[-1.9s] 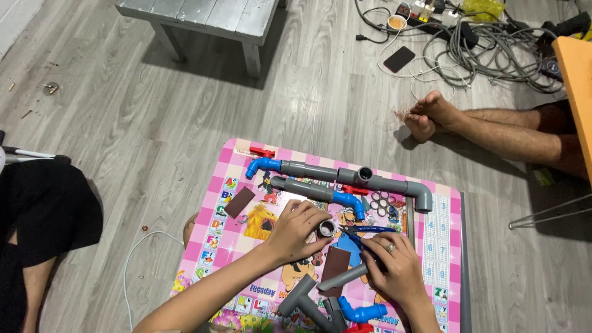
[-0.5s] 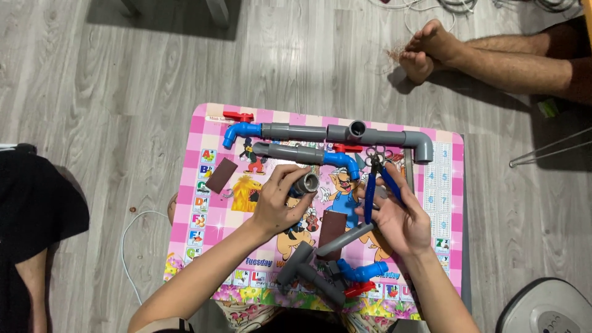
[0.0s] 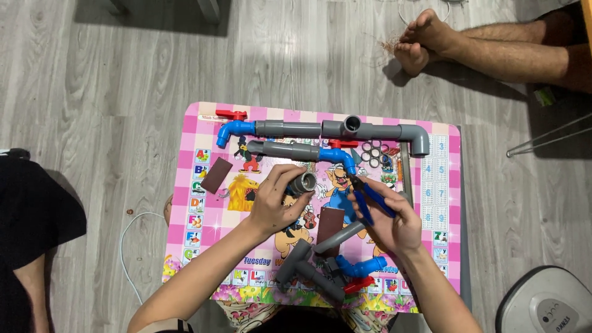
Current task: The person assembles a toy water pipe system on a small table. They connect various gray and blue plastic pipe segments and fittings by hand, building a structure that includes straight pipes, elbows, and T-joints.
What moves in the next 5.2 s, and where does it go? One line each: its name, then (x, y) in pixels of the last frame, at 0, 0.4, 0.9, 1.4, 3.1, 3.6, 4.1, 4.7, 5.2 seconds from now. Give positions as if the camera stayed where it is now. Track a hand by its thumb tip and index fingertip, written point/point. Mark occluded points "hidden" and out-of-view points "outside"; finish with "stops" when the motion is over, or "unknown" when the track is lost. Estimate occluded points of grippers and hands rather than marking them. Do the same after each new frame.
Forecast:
blue-handled cutting pliers: (365, 194) (367, 200) (372, 205) (350, 203) (351, 207) (350, 214) (348, 221) (340, 195) (340, 194)
short gray pipe piece: (302, 184) (305, 185) (306, 185) (307, 190) (324, 201) hidden hidden (308, 183) (312, 183)
left hand: (312, 189)/(306, 169) (313, 190)/(308, 171) (311, 195)/(308, 173) (317, 195)/(308, 176) (319, 213)/(320, 193) (310, 216)/(315, 208) (315, 217)/(317, 203) (318, 186)/(313, 166) (322, 183)/(318, 164)
right hand: (389, 201)/(361, 177) (380, 206)/(357, 183) (383, 211)/(361, 190) (345, 214)/(339, 185) (359, 220)/(352, 198) unknown

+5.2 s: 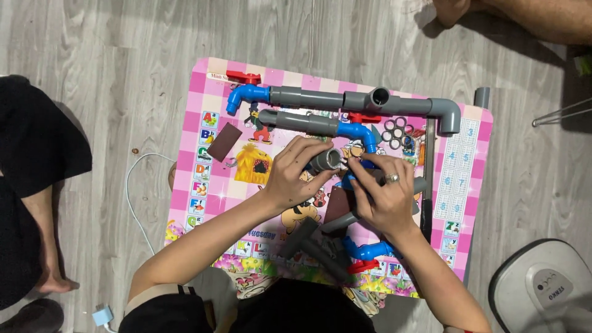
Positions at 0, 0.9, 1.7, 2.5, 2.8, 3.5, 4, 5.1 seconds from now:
short gray pipe piece: (325, 161) (328, 172) (321, 181) (321, 181) (321, 181) (321, 181) (321, 181) (331, 177)
pink cartoon lap table: (331, 180) (331, 180) (331, 180) (308, 200) (331, 201) (332, 187) (343, 186) (343, 186)
left hand: (337, 165)/(335, 143) (337, 174)/(335, 156) (185, 165)/(199, 149) (165, 231)/(159, 207) (195, 223)/(189, 185) (193, 212)/(188, 178) (304, 180)/(312, 149) (341, 184)/(337, 161)

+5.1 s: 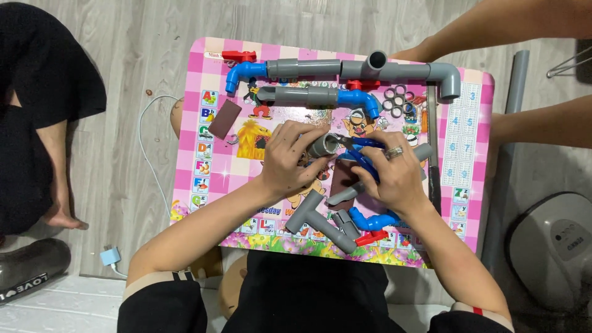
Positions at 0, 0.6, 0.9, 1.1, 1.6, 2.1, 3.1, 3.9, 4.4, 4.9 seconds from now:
blue-handled cutting pliers: (357, 149) (357, 157) (356, 159) (358, 159) (358, 159) (360, 160) (375, 157) (353, 157) (356, 158) (356, 152)
left hand: (333, 152)/(329, 127) (333, 157)/(321, 140) (331, 156)/(321, 136) (331, 156)/(323, 135) (333, 155)/(322, 136) (332, 156)/(324, 136) (333, 150)/(325, 127) (328, 143)/(330, 122) (329, 144)/(329, 123) (328, 138)/(334, 121)
right hand: (351, 166)/(361, 147) (355, 164)/(360, 140) (355, 165)/(357, 143) (355, 167)/(356, 141) (351, 166)/(359, 141) (355, 166)/(358, 145) (367, 161)/(365, 138) (357, 161)/(360, 148) (352, 170)/(353, 173) (353, 167)/(361, 163)

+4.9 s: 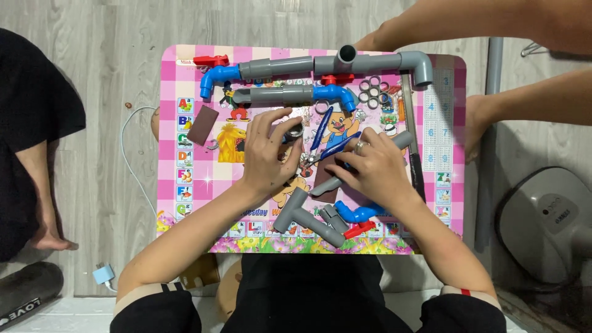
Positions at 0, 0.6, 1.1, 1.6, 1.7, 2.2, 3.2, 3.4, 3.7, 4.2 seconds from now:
short gray pipe piece: (293, 133) (281, 123) (271, 114) stops
long brown sandpaper block: (327, 178) (326, 178) (356, 123) (353, 142) (354, 142) (359, 132) (334, 145) (322, 143) stops
small gray plastic ring: hidden hidden (318, 114) (288, 154) hidden hidden (316, 143) hidden hidden hidden
left hand: (300, 136)/(303, 118) (308, 112)/(307, 112) (315, 122)/(314, 120) (292, 150)/(297, 124) (275, 139)/(287, 118) (300, 130)/(278, 123) (321, 152)/(319, 131) (317, 154)/(312, 135) (319, 153)/(313, 134) (321, 153)/(317, 134)
right hand: (329, 161)/(337, 156) (328, 171)/(342, 159) (362, 135)/(374, 110) (350, 146)/(344, 122) (353, 146)/(348, 120) (358, 138)/(352, 113) (343, 151)/(329, 137) (334, 179)/(310, 144) (337, 171)/(313, 140) (341, 173)/(319, 138)

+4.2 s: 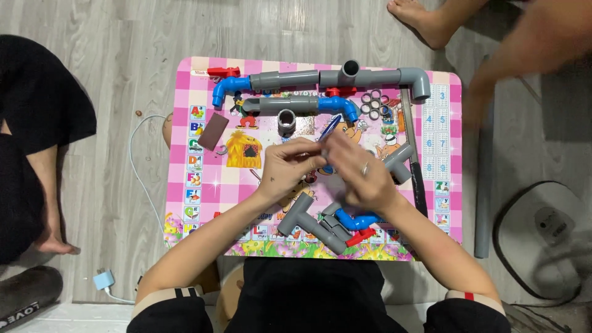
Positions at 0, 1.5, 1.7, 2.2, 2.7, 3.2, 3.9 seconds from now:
long brown sandpaper block: (335, 151) (336, 146) (332, 145) (330, 147) (339, 139) (326, 153) (332, 144)
small gray plastic ring: hidden (329, 159) (327, 162) (322, 153) (316, 144) (321, 154) (328, 168)
left hand: (330, 163)/(326, 145) (330, 165)/(326, 149) (331, 165)/(325, 149) (329, 166)/(324, 149) (321, 157)/(318, 134) (322, 158)/(319, 136) (331, 176)/(325, 157)
right hand: (349, 180)/(330, 147) (346, 180)/(326, 156) (345, 178)/(324, 154) (346, 176)/(323, 156) (354, 170)/(339, 142) (336, 177)/(323, 155) (343, 175)/(325, 154)

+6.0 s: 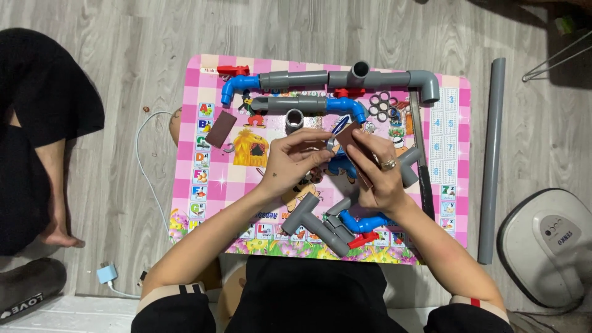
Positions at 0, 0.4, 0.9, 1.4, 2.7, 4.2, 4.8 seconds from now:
long brown sandpaper block: (350, 141) (352, 138) (355, 139) (343, 148) (327, 174) (345, 166) (356, 145)
small gray plastic ring: (331, 145) (337, 156) (334, 153) hidden (331, 151) (334, 148) (337, 152)
left hand: (331, 155)/(331, 134) (337, 167)/(336, 148) (337, 165)/(333, 158) (336, 158)/(334, 155) (330, 153)/(334, 153) (327, 152)/(333, 152) (328, 162)/(335, 154)
right hand: (360, 168)/(343, 145) (364, 164)/(345, 138) (367, 165)/(349, 144) (362, 177)/(341, 153) (333, 194)/(332, 156) (329, 193)/(335, 154) (339, 178)/(351, 135)

